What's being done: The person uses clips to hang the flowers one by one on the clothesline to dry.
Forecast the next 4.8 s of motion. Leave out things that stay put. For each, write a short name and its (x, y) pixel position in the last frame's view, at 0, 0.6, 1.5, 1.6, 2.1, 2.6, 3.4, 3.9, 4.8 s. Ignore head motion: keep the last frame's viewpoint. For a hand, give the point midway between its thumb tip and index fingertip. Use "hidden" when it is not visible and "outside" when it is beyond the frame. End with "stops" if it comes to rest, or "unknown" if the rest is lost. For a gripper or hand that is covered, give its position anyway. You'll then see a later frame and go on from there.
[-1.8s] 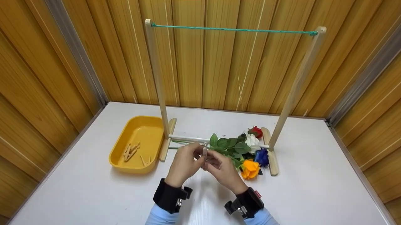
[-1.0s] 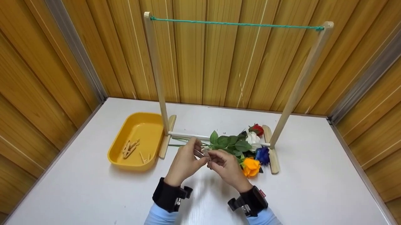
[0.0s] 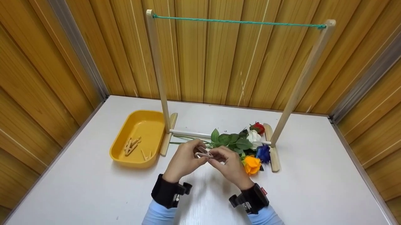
orange rose: (251, 164) (250, 167) (248, 170) (247, 170) (249, 169) (256, 168) (242, 172) (242, 171) (265, 179)
pale pink clothespin: (204, 154) (196, 145) (191, 142) stops
left hand: (210, 155) (204, 145) (198, 142) stops
right hand: (211, 158) (228, 152) (234, 158) (235, 158) (237, 152) (244, 152) (250, 174) (250, 174) (225, 163)

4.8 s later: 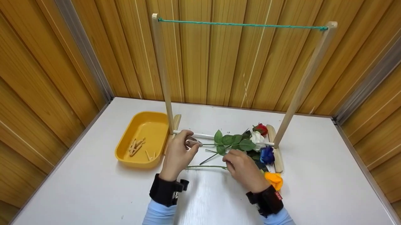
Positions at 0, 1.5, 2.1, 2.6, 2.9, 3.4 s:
orange rose: (268, 179) (267, 181) (271, 178) (248, 173) (241, 165) hidden
right hand: (228, 164) (224, 163) (228, 149) (233, 139) (235, 132) unknown

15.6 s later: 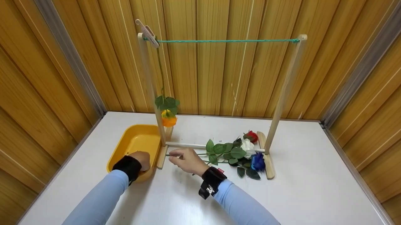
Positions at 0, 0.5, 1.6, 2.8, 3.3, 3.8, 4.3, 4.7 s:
yellow clothespin: hidden hidden (187, 147) (197, 154) (197, 156) (193, 150) stops
left hand: (145, 174) (150, 160) (194, 148) (201, 156) (200, 160) (196, 153) stops
right hand: (172, 159) (176, 157) (191, 152) (205, 161) (207, 160) (220, 154) (225, 156) (227, 155)

